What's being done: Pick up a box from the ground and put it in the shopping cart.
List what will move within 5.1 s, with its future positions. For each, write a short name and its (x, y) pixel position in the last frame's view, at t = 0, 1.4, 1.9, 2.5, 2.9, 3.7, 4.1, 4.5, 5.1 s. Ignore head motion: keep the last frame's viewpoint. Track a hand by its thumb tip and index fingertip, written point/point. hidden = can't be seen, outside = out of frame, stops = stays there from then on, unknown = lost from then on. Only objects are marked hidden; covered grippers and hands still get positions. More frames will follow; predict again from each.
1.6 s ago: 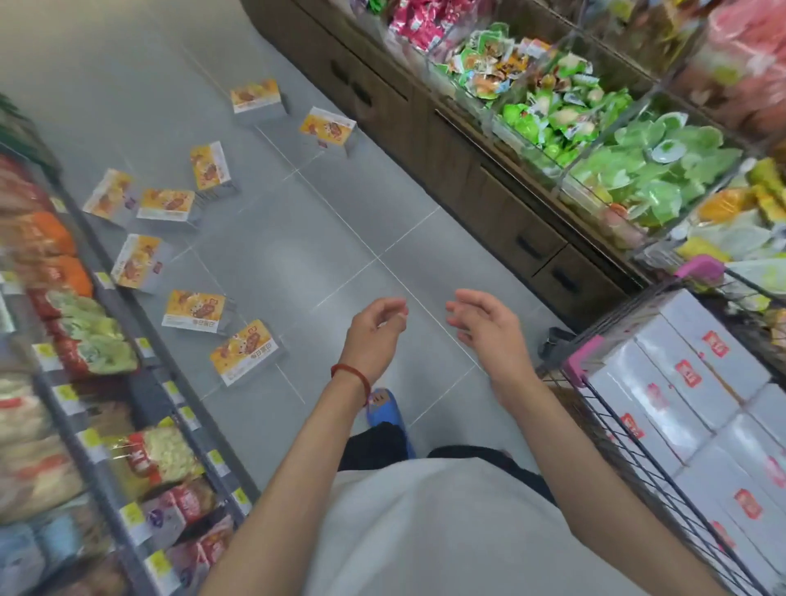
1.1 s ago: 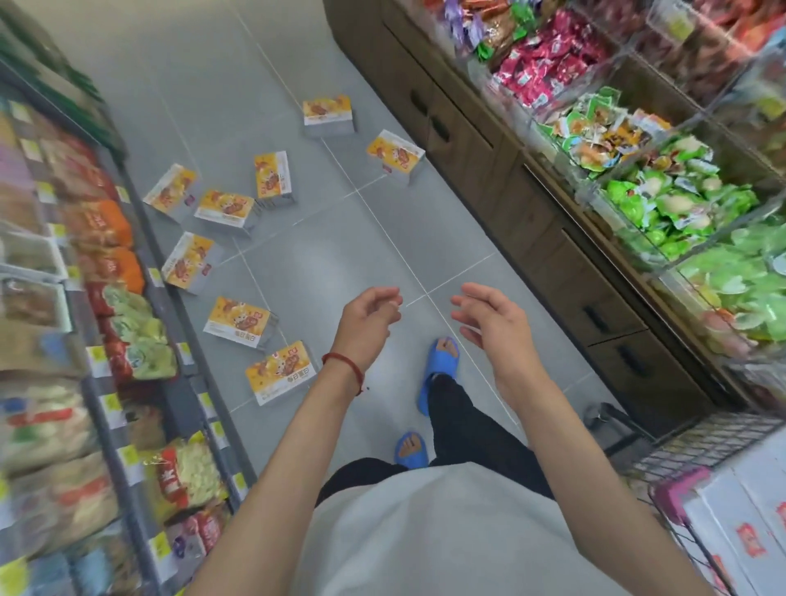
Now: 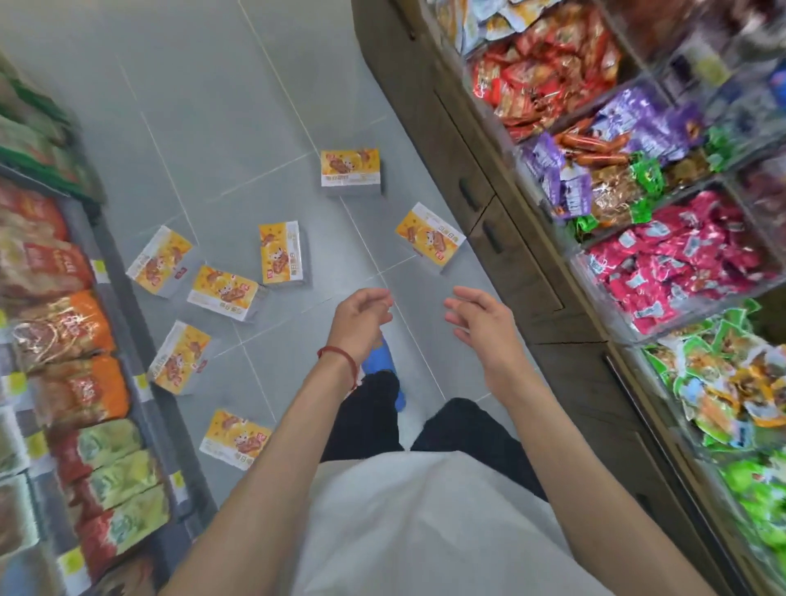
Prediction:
yellow and white snack box: (430, 235) (430, 235) (430, 232) (416, 239) (407, 226) (416, 183) (429, 224) (474, 364) outside
left hand: (382, 303)/(391, 293) (387, 234)/(385, 242) (411, 229)/(399, 232) (399, 230)/(388, 231) (385, 212)/(380, 217) (402, 139)/(397, 140) (426, 189)/(439, 167) (499, 332)/(514, 292) outside/(675, 591)
right hand: (459, 303)/(452, 291) (423, 244)/(429, 250) (433, 253)/(444, 261) (421, 244)/(436, 262) (420, 228)/(439, 240) (429, 186)/(464, 207) (445, 243)/(480, 276) (474, 397)/(504, 433) outside

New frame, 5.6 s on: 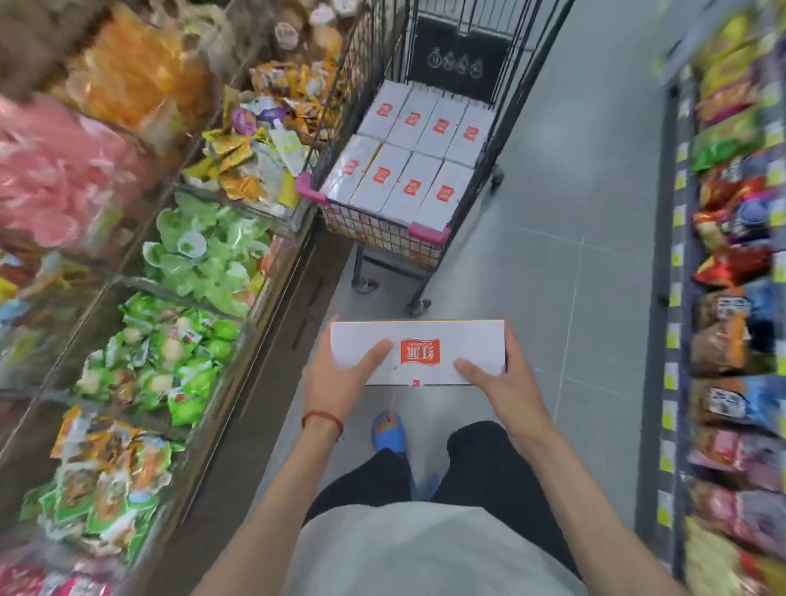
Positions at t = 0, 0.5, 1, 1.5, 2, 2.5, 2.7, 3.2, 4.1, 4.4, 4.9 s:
yellow and white snack box: (418, 351) (485, 181) (487, 74) (446, 40) (432, 38) (393, 61) (384, 64) (381, 75) stops
left hand: (385, 342)/(339, 316) (464, 153)/(424, 158) (480, 30)/(417, 56) (436, 22)/(386, 40) (439, 23)/(387, 40) (398, 52)/(355, 73) (389, 59)/(347, 79) (387, 70)/(345, 86) (440, 45)/(417, 54) (505, 58)/(485, 64) (620, 143)/(610, 149)
right hand: (456, 364)/(489, 318) (547, 180)/(570, 139) (543, 62)/(551, 23) (489, 16)/outside (463, 10)/outside (417, 32)/(399, 10) (406, 37)/(388, 16) (402, 49)/(383, 32) (457, 7)/outside (507, 10)/outside (606, 91)/(571, 96)

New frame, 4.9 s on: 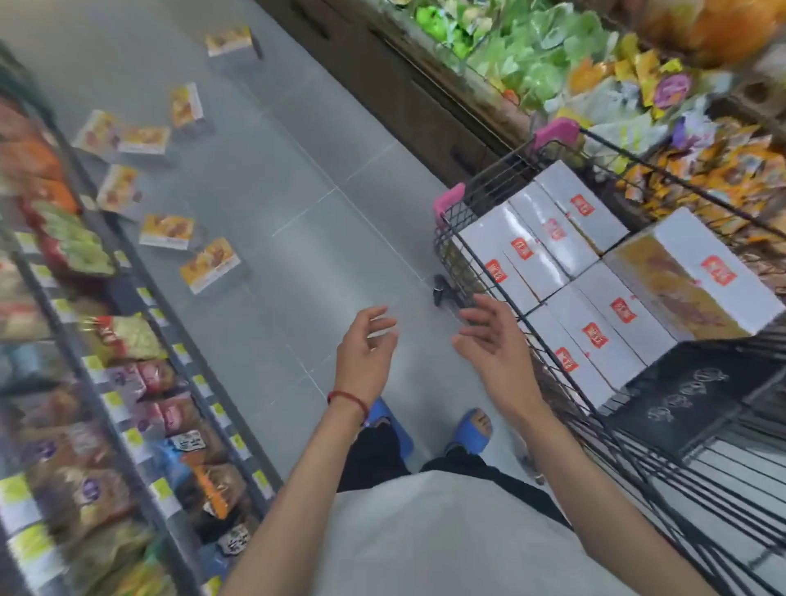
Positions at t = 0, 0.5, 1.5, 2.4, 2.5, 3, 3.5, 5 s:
yellow and white snack box: (210, 264) (210, 264) (210, 264) (210, 264) (210, 264) (210, 265) (222, 271) (80, 127)
left hand: (392, 333)/(390, 311) (216, 329)/(212, 313) (54, 204)/(46, 202) (110, 217)/(115, 218) (133, 233)/(139, 235) (181, 264)/(184, 275) (189, 262)/(191, 274) outside
right hand: (452, 339)/(470, 299) (258, 302)/(261, 267) (91, 156)/(96, 144) (141, 185)/(151, 186) (156, 197)/(168, 198) (212, 241)/(221, 242) (206, 245)/(223, 250) (39, 74)/(79, 85)

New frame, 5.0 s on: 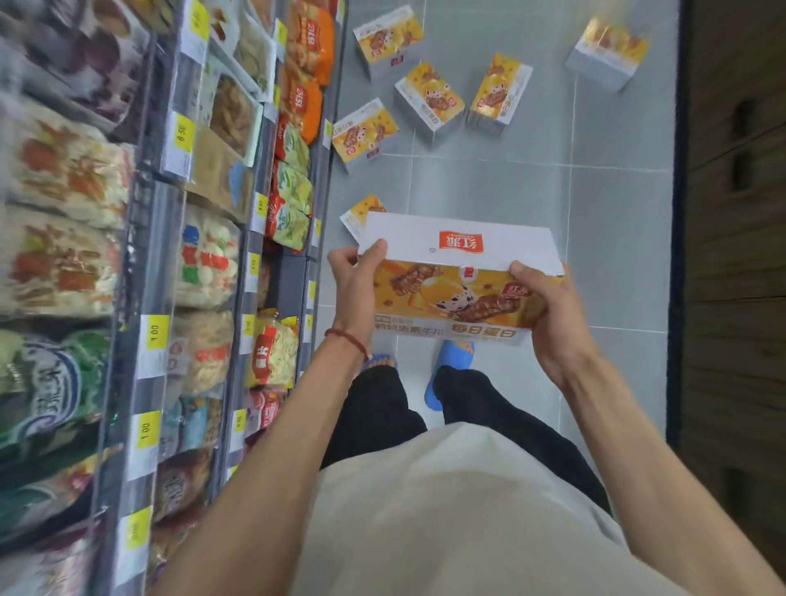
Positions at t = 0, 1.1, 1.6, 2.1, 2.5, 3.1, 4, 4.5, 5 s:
yellow and white snack box: (457, 278) outside outside outside outside outside outside outside outside
left hand: (383, 245)/(366, 258) outside/(653, 549) outside outside outside outside outside outside outside
right hand: (506, 268)/(515, 256) outside outside outside outside outside outside outside outside

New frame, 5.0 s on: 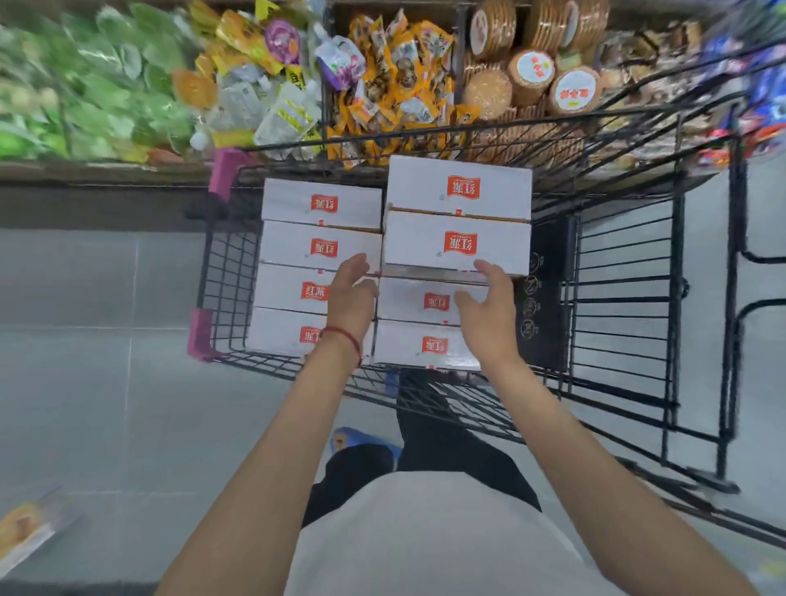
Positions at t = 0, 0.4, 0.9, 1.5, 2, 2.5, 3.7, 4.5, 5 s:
yellow and white snack box: (25, 531) (25, 531) (25, 531) (25, 531) (25, 531) (25, 531) (25, 531) (26, 532) (71, 516)
left hand: (369, 289)/(366, 257) (255, 423)/(251, 384) (82, 586)/(62, 557) outside outside outside outside outside outside
right hand: (461, 289)/(474, 259) (322, 407)/(314, 377) (136, 542)/(110, 527) outside outside outside outside outside (23, 501)/(47, 498)

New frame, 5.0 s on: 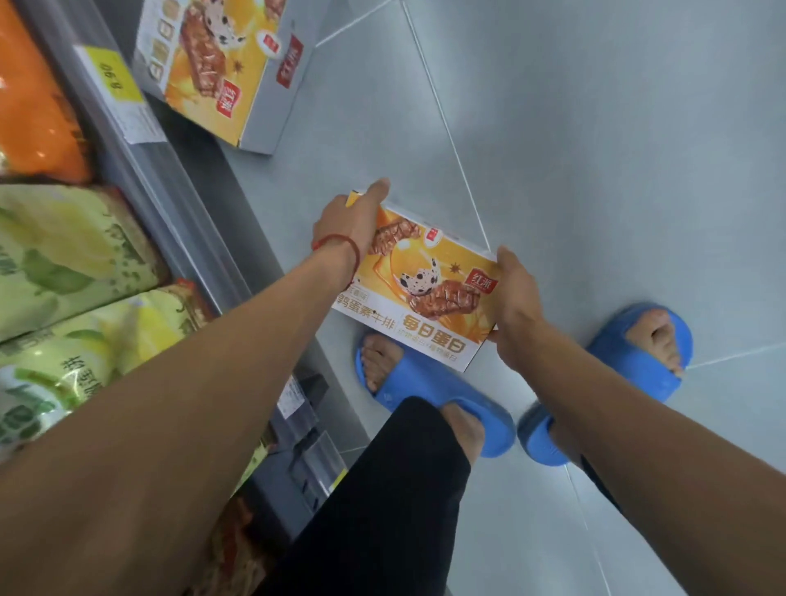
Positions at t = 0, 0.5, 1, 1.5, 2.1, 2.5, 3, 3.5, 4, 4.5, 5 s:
yellow and white snack box: (418, 280) (483, 312) outside hidden hidden hidden hidden hidden hidden hidden hidden
left hand: (389, 174)/(365, 204) (403, 258)/(395, 253) unknown
right hand: (500, 250)/(488, 269) (625, 297)/(656, 283) unknown

